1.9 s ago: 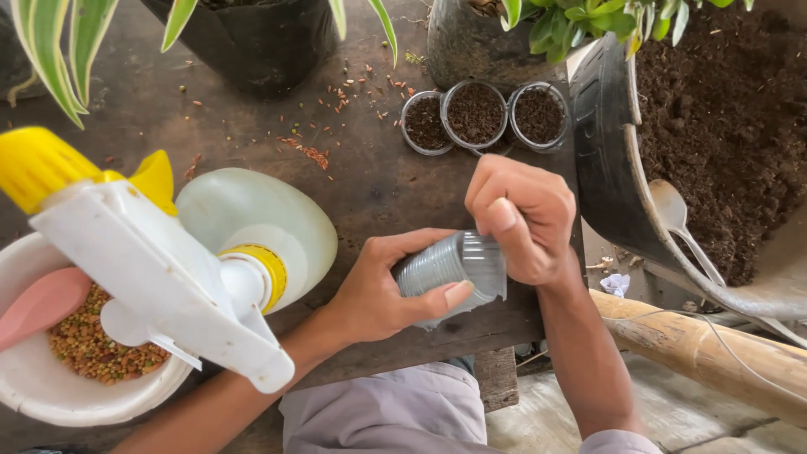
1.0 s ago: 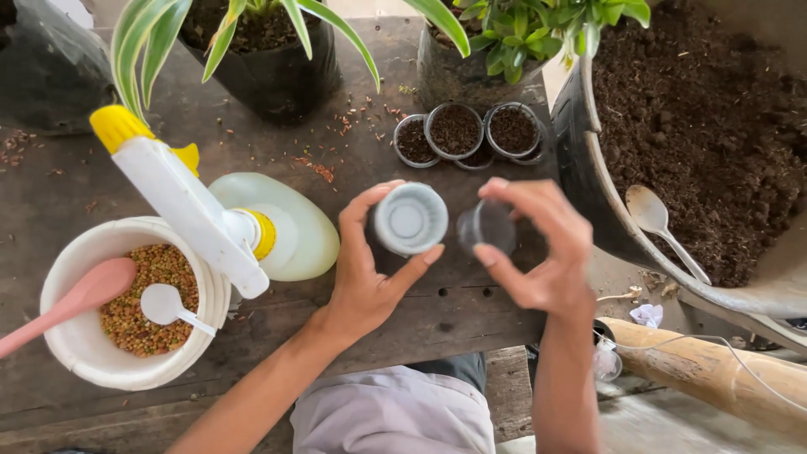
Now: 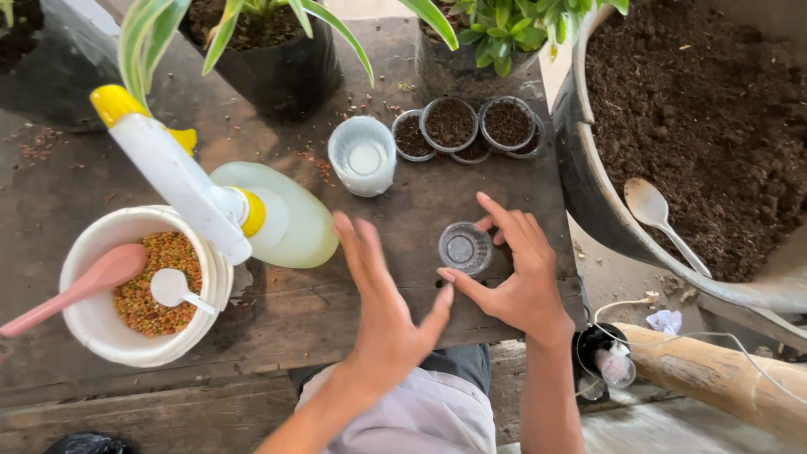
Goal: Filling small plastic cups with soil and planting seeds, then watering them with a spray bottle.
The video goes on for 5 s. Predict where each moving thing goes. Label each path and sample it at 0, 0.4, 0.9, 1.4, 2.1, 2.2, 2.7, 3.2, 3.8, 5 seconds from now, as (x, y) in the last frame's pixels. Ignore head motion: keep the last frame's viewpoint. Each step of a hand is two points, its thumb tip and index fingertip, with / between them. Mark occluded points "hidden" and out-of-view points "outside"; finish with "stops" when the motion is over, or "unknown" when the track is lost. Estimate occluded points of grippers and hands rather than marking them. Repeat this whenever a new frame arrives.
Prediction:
small clear plastic cup: (465, 248) (398, 306) (336, 315) (306, 375) (455, 276) (474, 265) (487, 225) (485, 239) (479, 243) (466, 215)
spray bottle with white and yellow trigger head: (250, 214) (250, 214) (250, 214) (225, 264) (640, 432) (604, 423) (534, 355) (528, 344) (520, 349) (531, 353)
left hand: (447, 285)/(362, 222) (407, 328)/(386, 284) (357, 328)/(316, 293) (335, 377)/(276, 348) (454, 289)/(456, 248) (472, 276)/(477, 230) (478, 230)/(488, 207) (479, 246)/(492, 218) (475, 262)/(481, 217) (459, 220)/(470, 192)
right hand: (445, 271)/(478, 197) (382, 334)/(399, 245) (234, 260)/(261, 169) (179, 235)/(184, 219) (685, 446)/(631, 384) (619, 412)/(580, 371) (527, 322)/(511, 309) (518, 300)/(507, 296) (518, 307)/(506, 301) (509, 293)/(497, 299)

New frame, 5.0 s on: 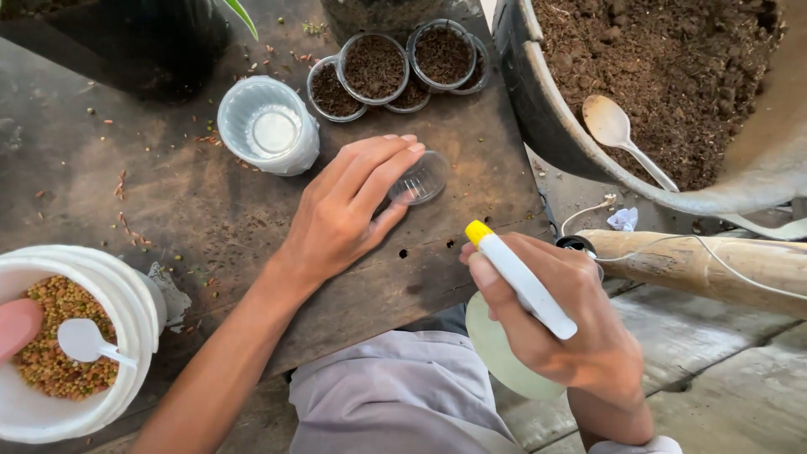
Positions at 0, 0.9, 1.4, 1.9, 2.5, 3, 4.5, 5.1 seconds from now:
small clear plastic cup: (417, 178) (418, 183) (337, 287) (296, 317) (295, 322) (348, 291) (492, 196) (495, 194)
spray bottle with white and yellow trigger head: (514, 322) (511, 319) (578, 334) (521, 307) (186, 248) (178, 270) stops
soil-stained white plastic spoon: (627, 143) (627, 143) (627, 143) (627, 143) (627, 143) (627, 143) (647, 136) (647, 150)
left hand: (410, 184)/(417, 149) (418, 189)/(414, 154) (358, 298)/(314, 252) (296, 364)/(261, 353) (318, 339)/(262, 331) (358, 303)/(316, 277) (502, 223)/(486, 172) (505, 214)/(487, 158)
right hand: (481, 264)/(468, 269) (477, 247)/(496, 281) (590, 309)/(560, 293) (472, 371)/(451, 226) outside (226, 351)/(205, 207) (669, 125)/(662, 179) (666, 151)/(653, 195)

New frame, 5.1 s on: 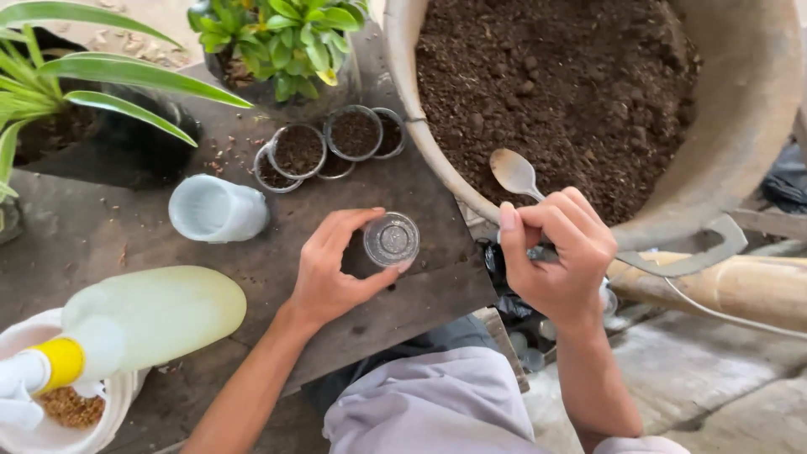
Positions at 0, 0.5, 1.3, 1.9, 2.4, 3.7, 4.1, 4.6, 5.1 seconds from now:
small clear plastic cup: (391, 240) (392, 240) (404, 240) (444, 233) (441, 233) (444, 247) (439, 239) (411, 199) (468, 143)
soil-stained white plastic spoon: (532, 190) (536, 187) (537, 177) (524, 193) (526, 196) (523, 191) (528, 177) (528, 105) (477, 74)
left hand: (406, 255)/(380, 210) (406, 262)/(382, 217) (419, 261)/(394, 215) (454, 253)/(433, 208) (453, 255)/(430, 207) (460, 264)/(439, 223) (450, 256)/(429, 214) (437, 220)/(384, 169) (485, 173)/(442, 129)
right hand: (508, 198)/(510, 235) (505, 209)/(508, 242) (515, 231)/(522, 239) (548, 215)/(578, 220) (550, 214)/(564, 214) (557, 221)/(571, 219) (567, 202)/(564, 204) (551, 90)/(553, 104) (497, 62)/(494, 69)

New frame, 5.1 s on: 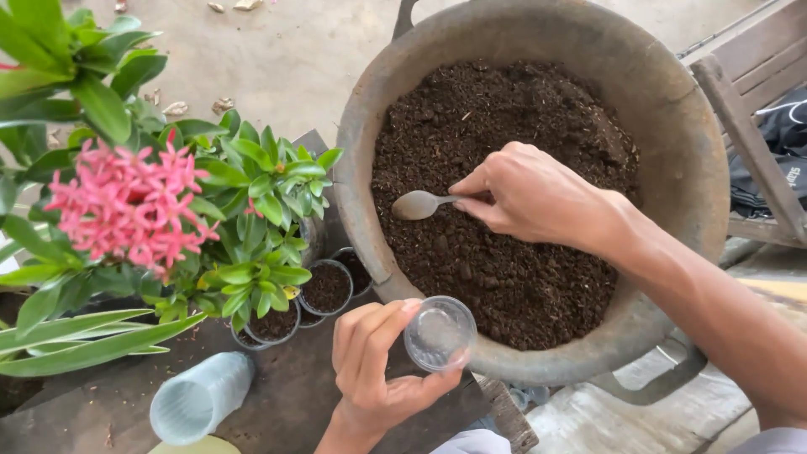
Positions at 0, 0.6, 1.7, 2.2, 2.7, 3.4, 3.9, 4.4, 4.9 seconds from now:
small clear plastic cup: (440, 333) (409, 297) (399, 281) (424, 272) (502, 250) (430, 241) (424, 233) stops
soil-stained white plastic spoon: (438, 202) (425, 202) (457, 219) (499, 177) (643, 121) (527, 205) (475, 236) (464, 215) (468, 208)
left hand: (462, 356)/(413, 311) (426, 311)/(379, 282) (424, 288)/(369, 260) (443, 280)/(401, 260) (511, 269)/(485, 224) (454, 254)/(402, 216) (447, 248)/(396, 209) stops
right hand: (455, 205)/(453, 204) (445, 217)/(439, 204) (481, 229)/(481, 224) (523, 187)/(537, 201) (641, 122)/(650, 158) (548, 219)/(556, 228) (516, 251)/(484, 236) (498, 232)/(486, 225) (501, 229)/(489, 223)

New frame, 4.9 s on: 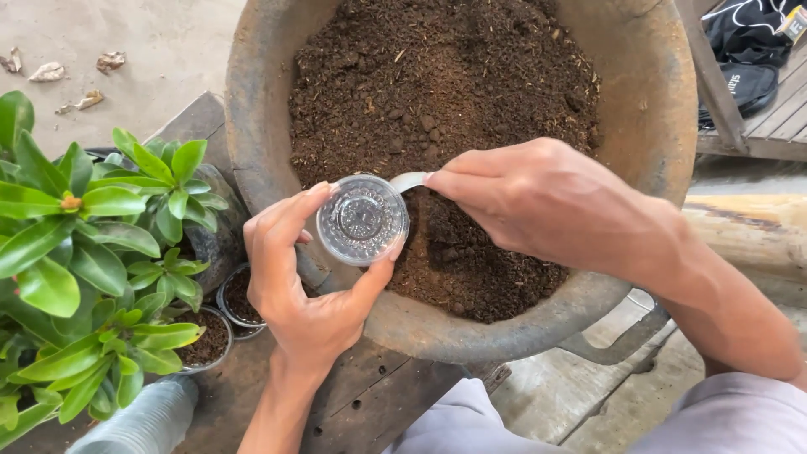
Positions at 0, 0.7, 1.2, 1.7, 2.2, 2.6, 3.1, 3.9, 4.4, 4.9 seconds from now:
small clear plastic cup: (362, 219) (362, 218) (363, 218) (363, 220) (363, 219) (363, 219) (364, 219) (391, 236) (393, 231) (390, 224)
soil-stained white plastic spoon: (415, 179) (457, 217) (454, 220) (465, 188) (467, 207) (457, 206) (442, 201) (423, 224) (419, 224) (492, 189)
left hand: (389, 237)/(323, 197) (391, 233)/(323, 195) (392, 235)/(325, 199) (391, 235)/(324, 198) (390, 235)/(322, 197) (390, 234)/(325, 198) (391, 236)/(324, 198) (405, 250)/(368, 207) (401, 246)/(376, 198) (401, 239)/(370, 194)
right hand: (456, 201)/(441, 195) (512, 229)/(476, 223) (503, 232)/(489, 234) (487, 204)/(484, 199) (482, 205)/(522, 216) (474, 204)/(518, 214) (456, 195)/(457, 209) (487, 232)/(451, 219) (489, 248)/(449, 225) (520, 201)/(519, 195)

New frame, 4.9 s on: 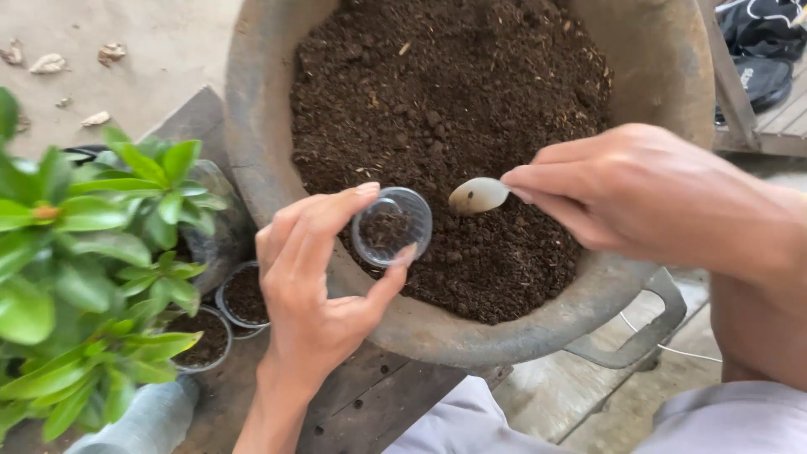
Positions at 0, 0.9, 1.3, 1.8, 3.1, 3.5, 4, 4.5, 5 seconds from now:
small clear plastic cup: (391, 227) (387, 224) (389, 227) (395, 236) (394, 234) (395, 234) (391, 234) (386, 251) (381, 263)
soil-stained white plastic spoon: (497, 190) (472, 190) (495, 188) (471, 211) (427, 220) (422, 237) (455, 206) (512, 155) (514, 170)
left hand: (402, 242)/(371, 197) (404, 237)/(364, 195) (400, 242)/(369, 199) (409, 251)/(374, 207) (404, 252)/(375, 203) (404, 252)/(376, 203) (407, 255)/(366, 199) (426, 258)/(366, 209) (423, 253)/(388, 216)
right hand: (526, 203)/(524, 197) (487, 191)/(495, 203) (518, 190)/(498, 187) (504, 225)/(483, 202) (492, 229)/(449, 215) (474, 244)/(451, 235) (493, 211)/(471, 193) (539, 165)/(537, 163) (533, 184)/(538, 183)

